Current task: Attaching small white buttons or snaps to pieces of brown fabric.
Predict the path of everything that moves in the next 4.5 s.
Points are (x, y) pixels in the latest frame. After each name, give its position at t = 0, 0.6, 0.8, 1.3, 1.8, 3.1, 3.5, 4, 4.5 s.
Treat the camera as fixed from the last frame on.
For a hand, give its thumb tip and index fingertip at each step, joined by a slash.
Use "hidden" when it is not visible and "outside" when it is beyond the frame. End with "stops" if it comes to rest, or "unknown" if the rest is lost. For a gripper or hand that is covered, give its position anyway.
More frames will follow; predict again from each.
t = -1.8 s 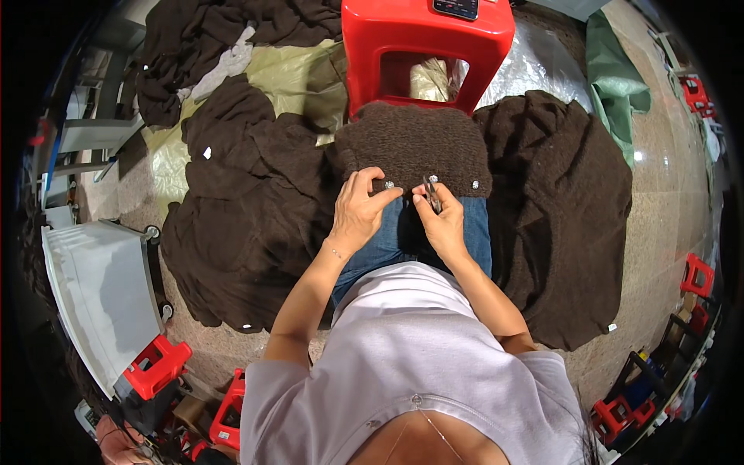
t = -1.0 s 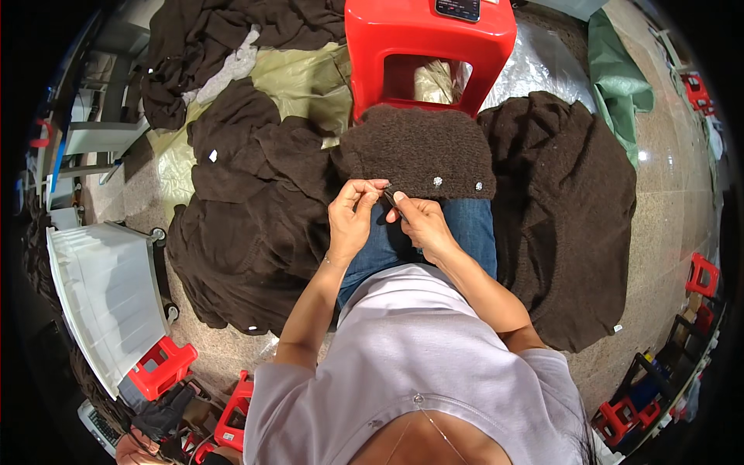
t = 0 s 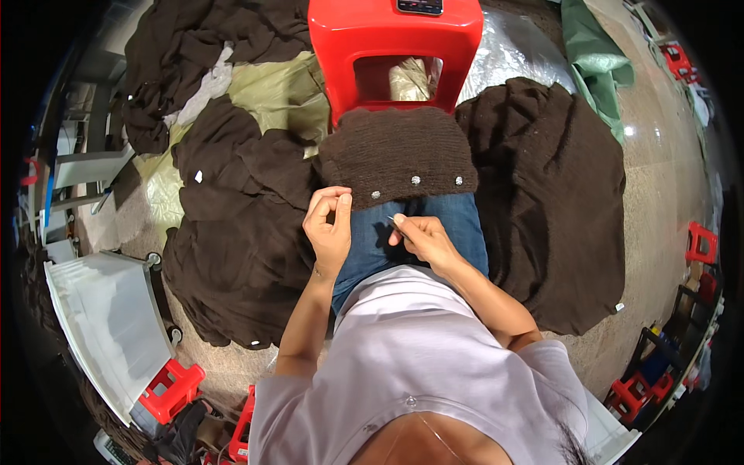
small metal thread snips: (398, 226) (444, 200) (443, 199) (442, 203) (420, 199) (468, 215) (445, 192) (458, 203) (340, 190)
brown knit cardigan with buttons: (398, 155) (398, 155) (398, 155) (401, 144) (401, 145) (407, 143) (407, 143) (408, 144) (404, 150)
left hand: (349, 196)/(351, 205) (388, 178)/(391, 172) (396, 184)/(400, 174) (412, 183)/(414, 179) (398, 176)/(401, 179) (446, 174)/(444, 171) (435, 175)/(437, 178) (413, 181)/(413, 189) (325, 161)/(329, 156)
right hand: (400, 213)/(397, 242) (427, 200)/(429, 208) (428, 204)/(435, 213) (432, 207)/(423, 199) (434, 190)/(417, 218) (482, 199)/(455, 220) (455, 190)/(441, 217) (466, 194)/(449, 218) (342, 201)/(346, 166)

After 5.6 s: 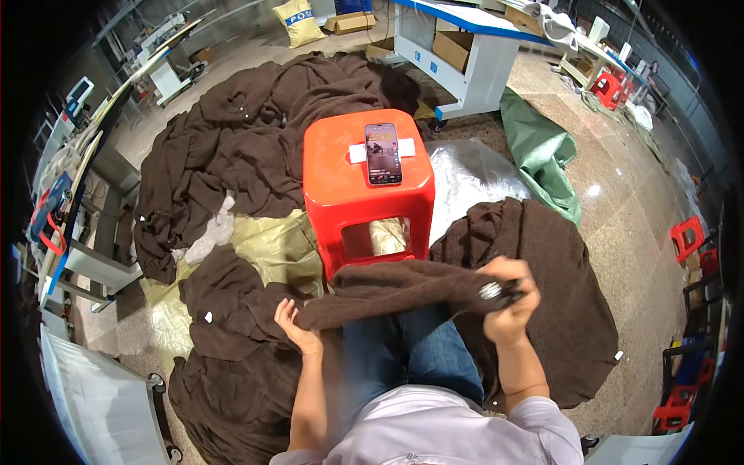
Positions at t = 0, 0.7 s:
left hand: (307, 312)/(288, 304) (271, 333)/(261, 327)
right hand: (479, 283)/(481, 275) (495, 270)/(494, 259)

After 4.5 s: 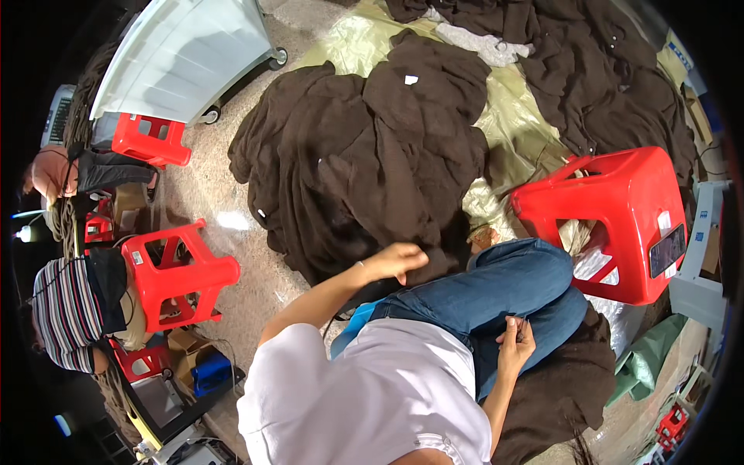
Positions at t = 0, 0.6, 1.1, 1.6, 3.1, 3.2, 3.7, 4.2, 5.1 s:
small metal thread snips: (518, 327) (514, 338) (560, 240) hidden (549, 396) (548, 389) (529, 369) (522, 352) (519, 333)
brown knit cardigan with buttons: (366, 192) (357, 174) (480, 233) (555, 196) (538, 284) (537, 283) (541, 280) stops
left hand: (426, 259)/(423, 262) (346, 153)/(344, 161) (557, 234)/(557, 230) unknown
right hand: (513, 319)/(508, 321) (507, 327)/(503, 329) (531, 231)/(567, 197) (574, 197)/(583, 177) (545, 389)/(553, 386) (543, 388)/(555, 382) (529, 359)/(533, 355) (521, 341)/(522, 337) (520, 326)/(515, 317)

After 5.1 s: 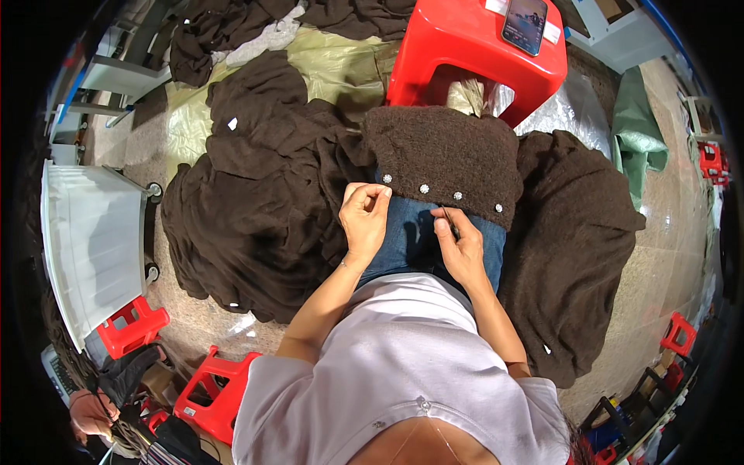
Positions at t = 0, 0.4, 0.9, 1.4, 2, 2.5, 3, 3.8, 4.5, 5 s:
small metal thread snips: (450, 223) (401, 192) (395, 194) (393, 194) (423, 242) (439, 227) (422, 206) (460, 235) (453, 221) (452, 214)
brown knit cardigan with buttons: (439, 157) (442, 158) (442, 156) (441, 157) (449, 156) (449, 156) (449, 157) (457, 156) stops
left hand: (387, 192)/(384, 192) (383, 191)/(384, 188) (384, 197)/(385, 192) (383, 199)/(385, 197) (371, 189)/(369, 187) (419, 198)/(411, 192) (409, 197)/(410, 194) (431, 206)/(431, 204) (440, 199)/(439, 198) (436, 199)/(435, 200)
right hand: (442, 218)/(437, 213) (411, 184)/(400, 208) (401, 186)/(395, 209) (402, 186)/(396, 210) (410, 242)/(409, 256) (432, 223)/(422, 239) (432, 200)/(418, 224) (456, 233)/(444, 250) (468, 217)/(444, 235) (460, 213)/(444, 233)

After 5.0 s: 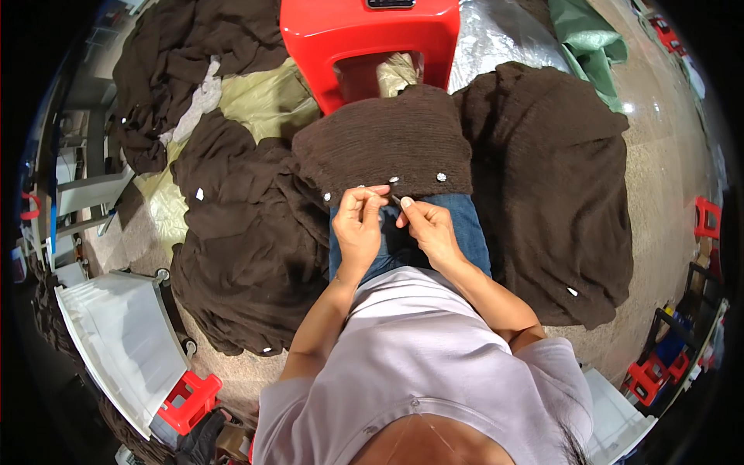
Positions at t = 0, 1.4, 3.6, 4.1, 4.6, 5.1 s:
small metal thread snips: (400, 203) (435, 191) hidden (541, 320) (447, 202) (432, 199)
brown knit cardigan with buttons: (384, 142) (395, 139) (705, 203) (555, 185) stops
left hand: (377, 196)/(377, 197) (420, 177)/(423, 177) unknown
right hand: (406, 200)/(402, 224) (444, 186)/(433, 213) (651, 436)/(655, 428) (531, 323)/(536, 322) (431, 202)/(428, 207) (412, 195)/(411, 196)

